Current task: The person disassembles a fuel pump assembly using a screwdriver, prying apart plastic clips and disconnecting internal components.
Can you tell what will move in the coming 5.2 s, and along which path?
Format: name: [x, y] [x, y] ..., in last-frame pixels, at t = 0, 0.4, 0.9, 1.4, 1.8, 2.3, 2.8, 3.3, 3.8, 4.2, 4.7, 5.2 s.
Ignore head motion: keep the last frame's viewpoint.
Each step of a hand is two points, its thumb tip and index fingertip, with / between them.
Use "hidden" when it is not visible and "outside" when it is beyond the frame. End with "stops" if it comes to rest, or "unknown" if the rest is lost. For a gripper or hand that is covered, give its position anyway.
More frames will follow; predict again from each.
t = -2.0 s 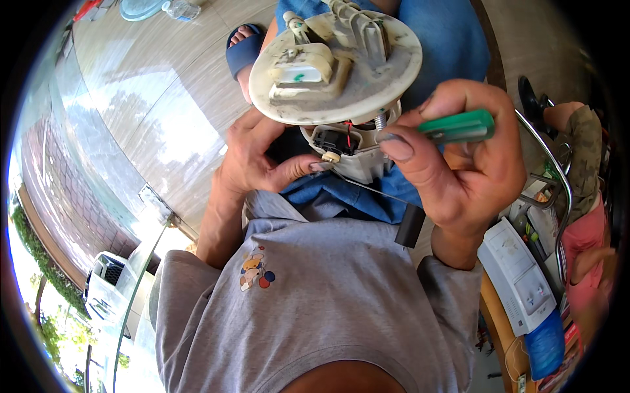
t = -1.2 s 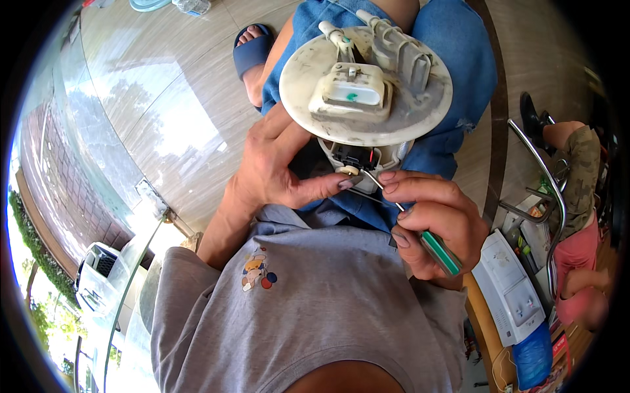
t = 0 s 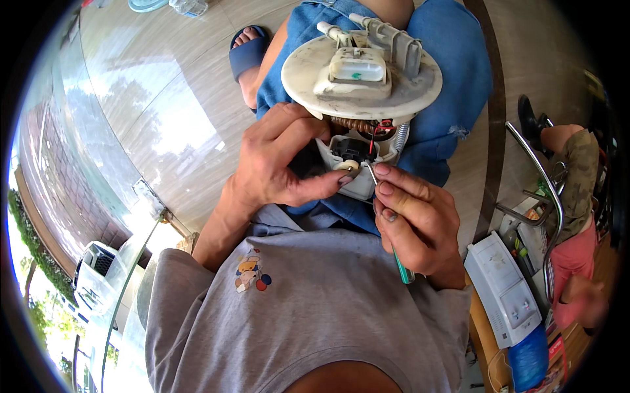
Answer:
white plastic fuel pump assembly: [361, 102] [361, 108] [371, 110] [373, 104] [375, 109] [375, 103] [373, 106] [379, 111] [374, 112] [375, 111] [373, 108] [370, 109]
green-handled screwdriver: [390, 226] [420, 216] [434, 191] [425, 218] [441, 167] [439, 136] [431, 132] [433, 158] [430, 197] [428, 205] [435, 200] [451, 170]
left hand: [339, 170]/[326, 137] [338, 175]/[323, 142] [343, 175]/[330, 142] [351, 170]/[334, 138] [348, 178]/[333, 143] [351, 175]/[335, 134] [353, 175]/[336, 135] [354, 179]/[337, 138] [349, 182]/[335, 142] [349, 180]/[337, 141] [344, 163]/[351, 136] [336, 159]/[350, 139]
right hand: [374, 199]/[390, 213] [387, 198]/[407, 196] [401, 180]/[410, 176] [400, 187]/[408, 186] [406, 173]/[419, 163] [401, 151]/[465, 86] [396, 130]/[467, 54] [401, 153]/[445, 106] [392, 181]/[423, 186] [393, 190]/[424, 198] [398, 184]/[462, 195] [430, 165]/[503, 152]

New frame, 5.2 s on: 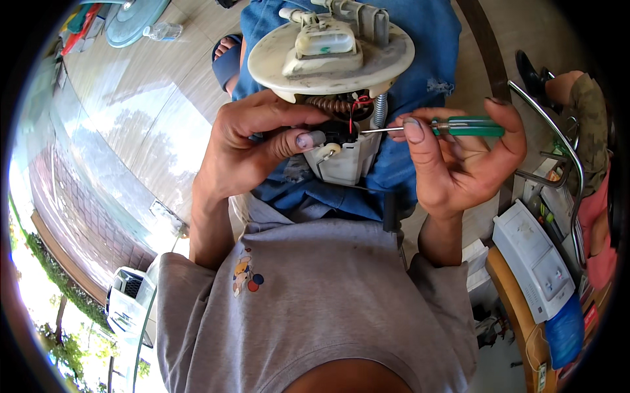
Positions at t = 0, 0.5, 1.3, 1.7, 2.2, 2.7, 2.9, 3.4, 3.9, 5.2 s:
white plastic fuel pump assembly: [335, 83] [335, 88] [334, 86] [332, 86] [336, 86] [334, 90] [337, 95] [339, 98] stops
green-handled screwdriver: [435, 127] [426, 121] [417, 115] [408, 120] [411, 134] [368, 137] [379, 133] [414, 149] [425, 144] [414, 133]
right hand: [410, 126]/[491, 93] [395, 113]/[476, 62] [375, 112]/[455, 49] [355, 124]/[434, 55] [358, 141]/[447, 70] [321, 141]/[362, 81] [328, 136]/[374, 77] [385, 129]/[452, 97] [422, 123]/[471, 104] [373, 117]/[430, 81]

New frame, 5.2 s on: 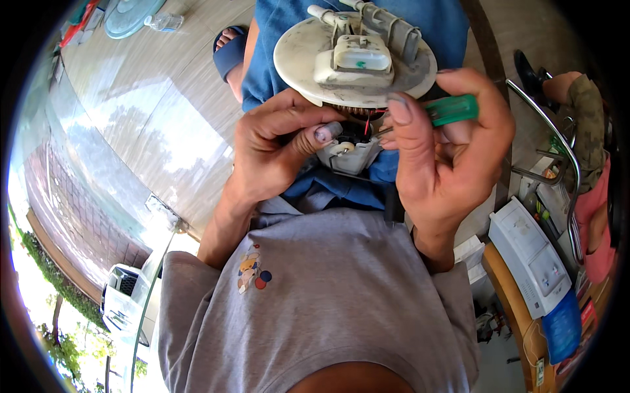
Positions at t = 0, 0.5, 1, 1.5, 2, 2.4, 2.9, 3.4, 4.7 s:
white plastic fuel pump assembly: [352, 86] [352, 92] [355, 93] [353, 89] [358, 81] [366, 76] [376, 72] [378, 68] [367, 73]
green-handled screwdriver: [429, 116] [435, 129] [437, 139] [435, 138] [475, 111] [478, 129] [397, 177] [386, 168] [401, 139]
left hand: [332, 132]/[338, 115] [330, 137]/[336, 117] [329, 136]/[334, 119] [329, 133]/[335, 116] [331, 120]/[343, 100] [333, 138]/[342, 98] [347, 133]/[351, 94] [354, 129]/[352, 92] [362, 134]/[345, 101]
right hand: [388, 100]/[446, 67] [413, 112]/[459, 87] [430, 125]/[469, 105] [448, 122]/[471, 104] [500, 98]/[516, 78] [497, 116]/[528, 90] [368, 186]/[404, 172] [375, 171]/[383, 158] [398, 164]/[406, 129]

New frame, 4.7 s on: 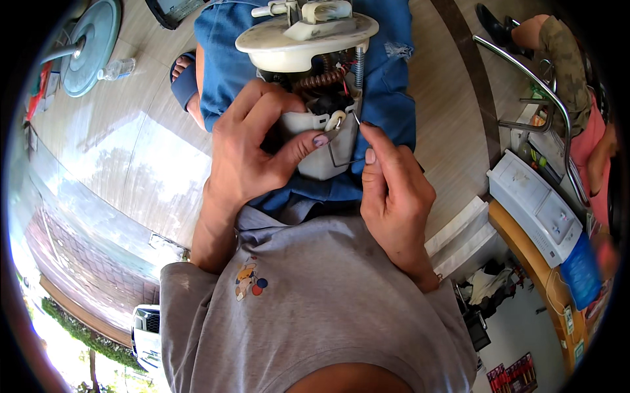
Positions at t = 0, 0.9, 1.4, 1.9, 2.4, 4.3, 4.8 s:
white plastic fuel pump assembly: [315, 77] [313, 79] [313, 79] [314, 78] [314, 83] [299, 77] [308, 80]
left hand: [326, 141]/[299, 112] [335, 143]/[300, 104] [331, 135]/[308, 102] [331, 136]/[306, 104] [329, 146]/[305, 112] [329, 137]/[299, 112] [333, 149]/[304, 115]
right hand: [370, 160]/[369, 125] [374, 159]/[370, 132] [365, 151]/[367, 124] [359, 158]/[360, 119] [374, 165]/[356, 126] [357, 148]/[356, 99] [364, 161]/[354, 120]

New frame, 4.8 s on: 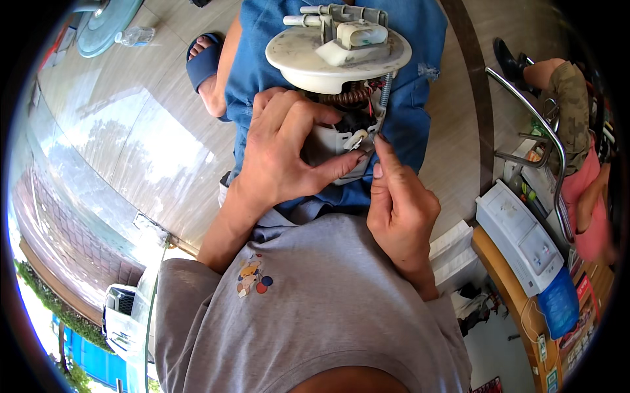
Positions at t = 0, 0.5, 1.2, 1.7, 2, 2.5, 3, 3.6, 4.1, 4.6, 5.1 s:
left hand: [351, 156]/[333, 120] [342, 162]/[326, 122] [343, 157]/[335, 120] [344, 156]/[337, 125] [343, 158]/[335, 129] [341, 162]/[339, 129] [343, 159]/[340, 121] [340, 153]/[334, 116] [344, 148]/[327, 120] [345, 145]/[327, 119] [340, 148]/[322, 123]
right hand: [378, 173]/[379, 134] [390, 172]/[392, 138] [369, 189]/[359, 148] [370, 194]/[361, 148] [364, 194]/[362, 147] [369, 192]/[359, 148] [361, 184]/[357, 143] [361, 175]/[353, 135] [357, 172]/[352, 132] [364, 178]/[361, 137] [362, 184]/[359, 138]

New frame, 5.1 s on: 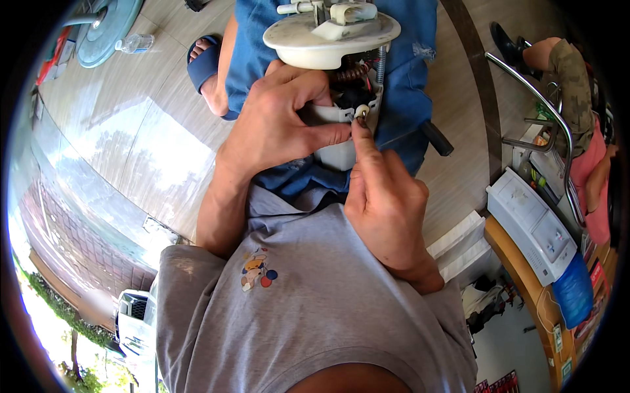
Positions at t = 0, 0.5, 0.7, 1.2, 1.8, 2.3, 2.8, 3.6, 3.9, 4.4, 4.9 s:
white plastic fuel pump assembly: [338, 69] [333, 75] [329, 73] [324, 63] [320, 60] [328, 62] [334, 68] [334, 69] [333, 69] [341, 76] [349, 82]
green-handled screwdriver: hidden hidden hidden hidden hidden hidden hidden [375, 114] [377, 119] [421, 107] [425, 119]
left hand: [340, 132]/[319, 108] [341, 136]/[317, 115] [340, 133]/[315, 114] [343, 127]/[313, 104] [339, 124]/[306, 103] [341, 127]/[311, 104] [339, 132]/[314, 105] [345, 131]/[324, 94] [341, 133]/[314, 97] [328, 147]/[315, 112] [324, 161]/[300, 148]
right hand: [365, 167]/[356, 119] [359, 170]/[352, 120] [358, 167]/[351, 119] [358, 161]/[350, 113] [354, 156]/[345, 108] [357, 158]/[348, 112] [371, 167]/[361, 123] [372, 152]/[380, 108] [388, 141]/[384, 110] [420, 111]/[413, 89] [423, 124]/[409, 102]

